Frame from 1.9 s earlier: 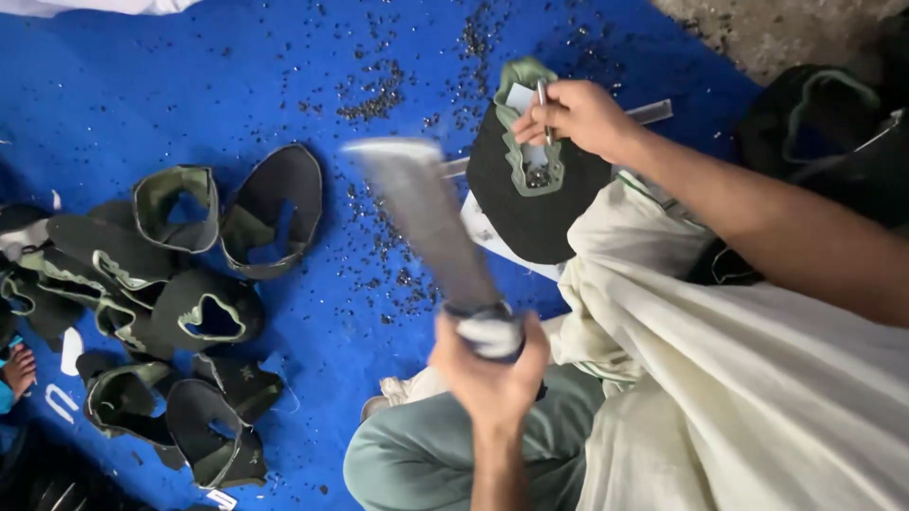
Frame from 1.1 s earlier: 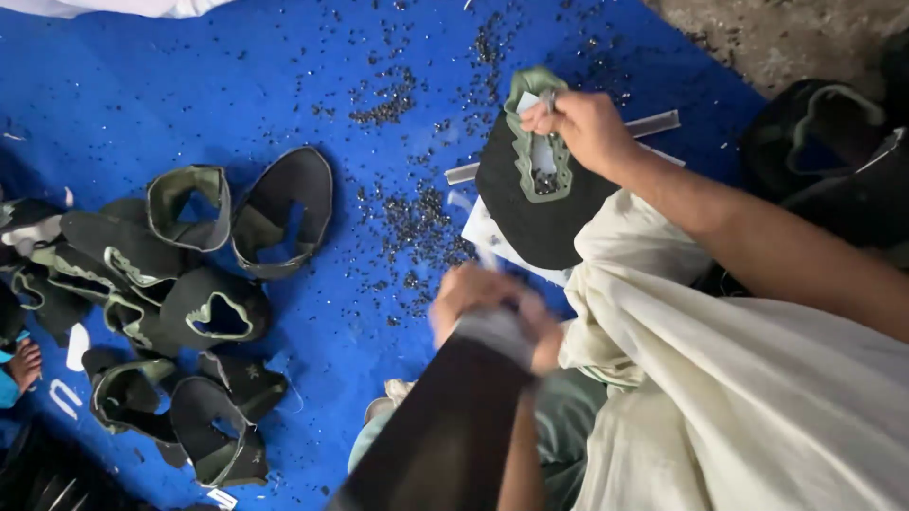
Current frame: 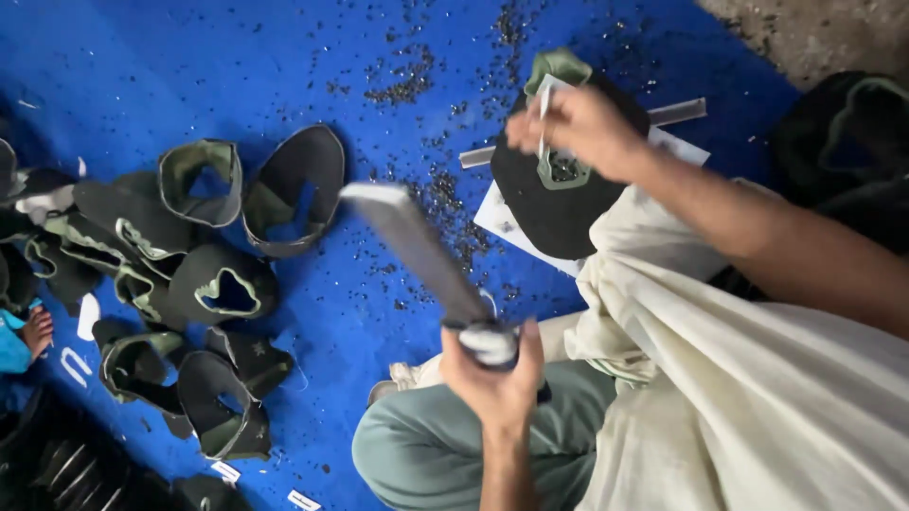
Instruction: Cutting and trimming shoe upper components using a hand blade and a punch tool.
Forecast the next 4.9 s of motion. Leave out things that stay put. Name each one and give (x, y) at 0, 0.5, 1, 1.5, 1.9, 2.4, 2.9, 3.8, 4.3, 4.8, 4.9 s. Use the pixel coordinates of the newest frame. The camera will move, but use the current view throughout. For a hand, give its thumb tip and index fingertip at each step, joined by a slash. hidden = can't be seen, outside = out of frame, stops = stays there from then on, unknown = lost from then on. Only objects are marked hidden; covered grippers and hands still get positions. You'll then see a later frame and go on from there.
flat metal blade with cloth-wrapped handle: (443, 277) (527, 243) (461, 370) (437, 412) (360, 317) (425, 217) (515, 267) (546, 341) stops
metal hole punch: (544, 121) (538, 133) (533, 145) (534, 122) (543, 81) (545, 67) (582, 56) outside (870, 84) hidden hidden
black shoe upper with green trim: (561, 170) (561, 170) (561, 170) (561, 170) (561, 170) (561, 170) (561, 170) (503, 61) (81, 251) stops
black shoe upper with green trim: hidden hidden hidden hidden hidden hidden hidden hidden (792, 18) (554, 151) (538, 63)
left hand: (532, 325)/(491, 318) (554, 297)/(525, 293) (529, 301)/(498, 296) (529, 288)/(499, 294) (531, 286)/(492, 289) (531, 271)/(488, 266) (551, 325)/(503, 315) (468, 128)/(444, 120) (505, 244)/(500, 227) (496, 146)/(488, 131) (497, 81)/(496, 60)
right hand: (541, 109)/(534, 112) (538, 176)/(523, 172) (539, 150)/(526, 153) (534, 129)/(525, 128) (536, 85)/(530, 90) (537, 62)/(529, 75) (576, 51)/(567, 67) outside (818, 95)/(840, 76) (590, 129)/(586, 73) (584, 64)/(574, 19)

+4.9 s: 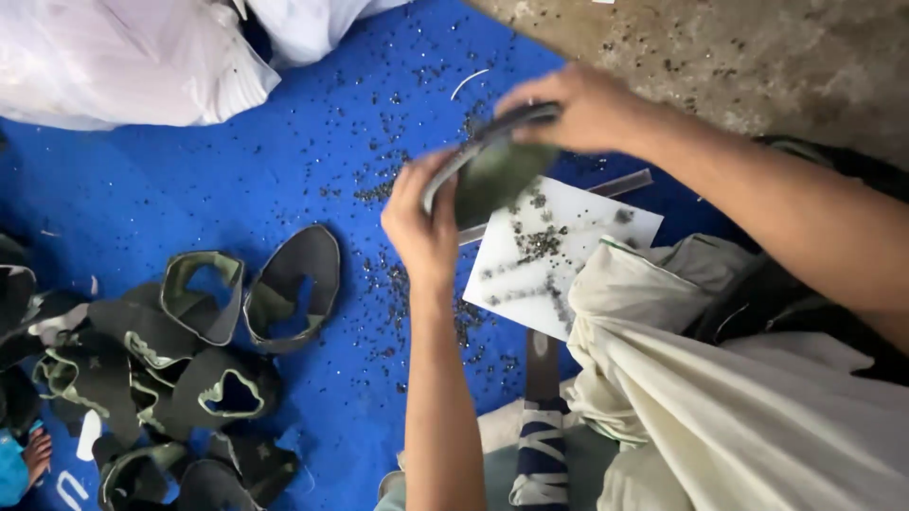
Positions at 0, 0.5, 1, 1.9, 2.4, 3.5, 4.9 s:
flat metal blade with cloth-wrapped handle: (541, 409) (541, 409) (549, 390) (507, 358) (333, 508) (419, 303) outside
metal hole punch: hidden hidden (539, 211) (542, 248) (538, 201) (529, 162) (505, 222)
black shoe upper with green trim: (490, 168) (532, 241) stops
left hand: (455, 188)/(452, 172) (538, 324)/(545, 279) (576, 430)/(525, 379) (546, 358)/(513, 350) (521, 415)/(466, 406) (524, 355)/(485, 349) (494, 472)/(427, 465)
right hand: (532, 162)/(518, 128) (617, 262)/(574, 237) (537, 221)/(530, 218) (545, 241)/(527, 235) (533, 205)/(528, 211) (527, 162)/(523, 172) (501, 233)/(498, 238)

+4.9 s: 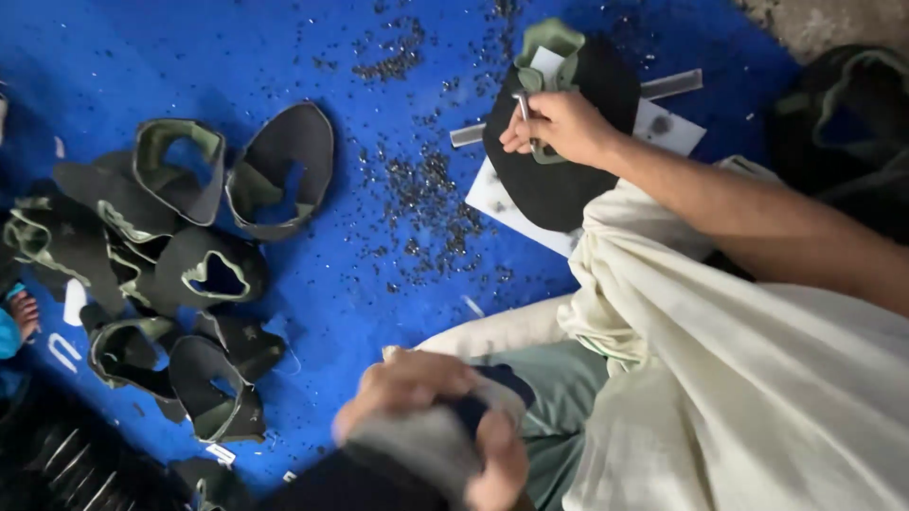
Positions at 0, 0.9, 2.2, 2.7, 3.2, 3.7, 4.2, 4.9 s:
flat metal blade with cloth-wrapped handle: (391, 468) (468, 215) (384, 392) (520, 310) (532, 319) stops
metal hole punch: (527, 121) (530, 96) (525, 42) outside (653, 32) (842, 81) (634, 150) outside
black shoe upper with green trim: (557, 142) (557, 142) (557, 142) (557, 142) (574, 64) (158, 361) stops
black shoe upper with green trim: (845, 111) (845, 111) (845, 111) (845, 111) (845, 111) (906, 114) (515, 225) (547, 3)
left hand: (504, 375)/(431, 362) (523, 263)/(494, 256) (501, 227)/(446, 212) (538, 342)/(494, 326) (519, 77)/(489, 55) (471, 250)/(479, 240) (447, 230)/(449, 211) (496, 77)/(506, 41)
right hand: (520, 133)/(515, 139) (519, 108)/(513, 115) (527, 44)/(523, 56) outside (648, 39)/(639, 35) (793, 111)/(855, 92) (626, 179)/(604, 155) (597, 17)/outside

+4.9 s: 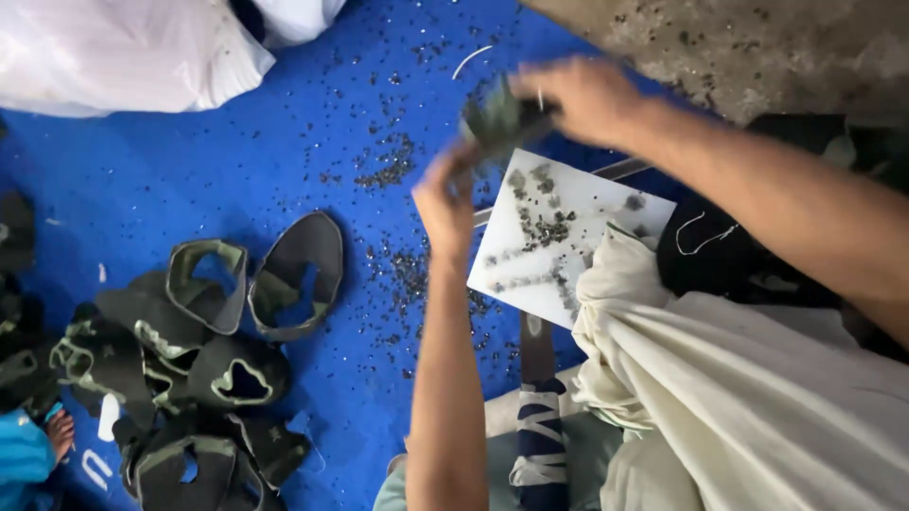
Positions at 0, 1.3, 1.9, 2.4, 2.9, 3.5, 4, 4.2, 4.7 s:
flat metal blade with cloth-wrapped handle: (538, 397) (520, 408) (543, 298) outside (405, 335) (350, 418) (417, 304) (455, 447) (448, 346)
metal hole punch: (541, 99) (544, 200) (542, 191) (540, 184) (538, 165) (532, 150) (534, 132) (517, 157) (503, 202)
black shoe upper with green trim: (500, 125) (536, 220) stops
left hand: (469, 185)/(472, 158) (556, 447)/(515, 406) (570, 355)/(537, 344) (529, 402)/(480, 402) (527, 369)/(489, 371) (529, 344)/(490, 346) (525, 349)/(481, 342) (520, 320)/(491, 321) (525, 382)/(488, 382)
right hand: (549, 122)/(519, 92) (541, 206)/(536, 209) (552, 229)/(529, 221) (542, 198)/(530, 199) (534, 160)/(527, 169) (526, 151)/(520, 158) (525, 129)/(522, 140) (516, 160)/(511, 156) (499, 196)/(489, 198)

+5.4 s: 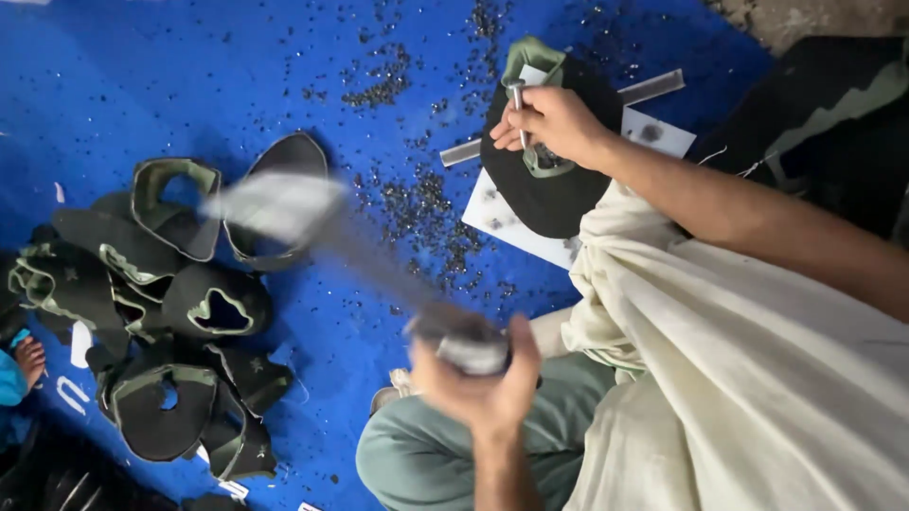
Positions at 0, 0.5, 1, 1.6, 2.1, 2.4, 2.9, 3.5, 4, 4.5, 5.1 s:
flat metal blade with cloth-wrapped handle: (391, 284) (425, 245) (461, 234) (368, 255) (522, 308) (557, 342) stops
metal hole punch: (520, 114) (521, 93) (521, 82) (521, 53) (623, 17) (666, 106) (901, 86) (654, 36) outside (786, 106) hidden
black shoe upper with green trim: (550, 149) (550, 149) (550, 149) (550, 149) (550, 149) (550, 149) (344, 108) (154, 363) stops
black shoe upper with green trim and loose thread: (802, 114) (802, 114) (802, 114) (802, 114) (802, 114) (802, 114) (807, 143) (544, 68) (523, 165) (585, 207) (512, 1)
left hand: (523, 313)/(480, 316) (525, 293)/(488, 293) (533, 278)/(497, 273) (502, 280)/(459, 275) (551, 346)/(512, 334) (518, 263)/(477, 246) (420, 169)/(406, 160) (619, 182)/(629, 152) (541, 241)/(531, 183) (601, 269)/(562, 227) (477, 16)/outside
right hand: (514, 117)/(510, 127) (511, 100)/(508, 115) (511, 85)/(506, 94) (512, 49)/(506, 61) (606, 19)/(592, 30) (676, 116)/(654, 117) (867, 94)/outside (630, 72)/(645, 21) (672, 1)/outside (744, 154)/(751, 52) outside

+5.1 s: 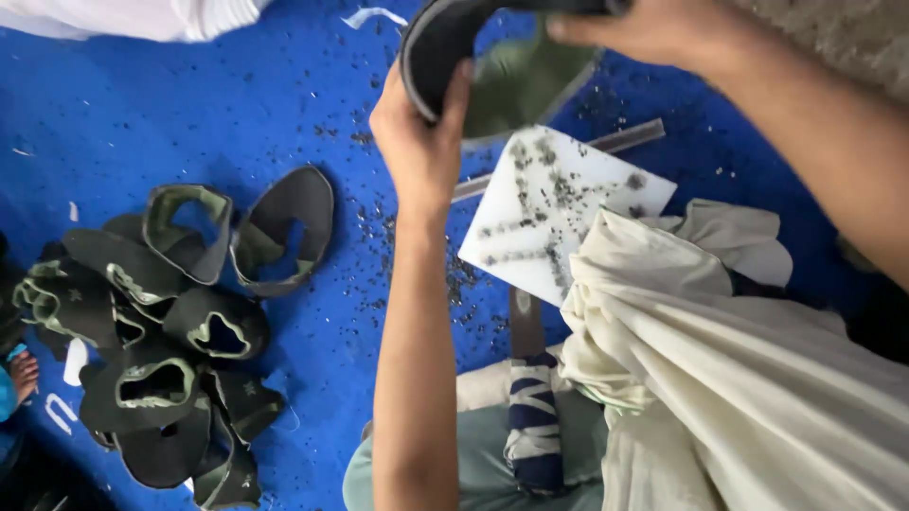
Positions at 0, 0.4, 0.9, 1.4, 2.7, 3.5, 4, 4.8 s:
flat metal blade with cloth-wrapped handle: (530, 376) (530, 376) (530, 376) (530, 376) (529, 350) (531, 282) (416, 480) (528, 259)
metal hole punch: hidden hidden (661, 145) hidden (555, 171) (562, 190) (551, 165) (549, 171)
black shoe upper with green trim and loose thread: (497, 64) (541, 194) (545, 148) (539, 103) (541, 183) stops
left hand: (461, 80)/(443, 60) (509, 271)/(530, 230) (494, 212)/(444, 180) (513, 161)/(495, 107) (559, 397)/(501, 341) (562, 331)/(531, 311) (536, 369)/(488, 357) (558, 305)/(523, 284)
right hand: (565, 53)/(574, 3) (628, 194)/(581, 171) (670, 152)/(646, 128) (598, 114)/(565, 56) (548, 180)/(544, 182) (562, 194)/(546, 185) (556, 168)/(546, 173) (547, 162)/(537, 163)

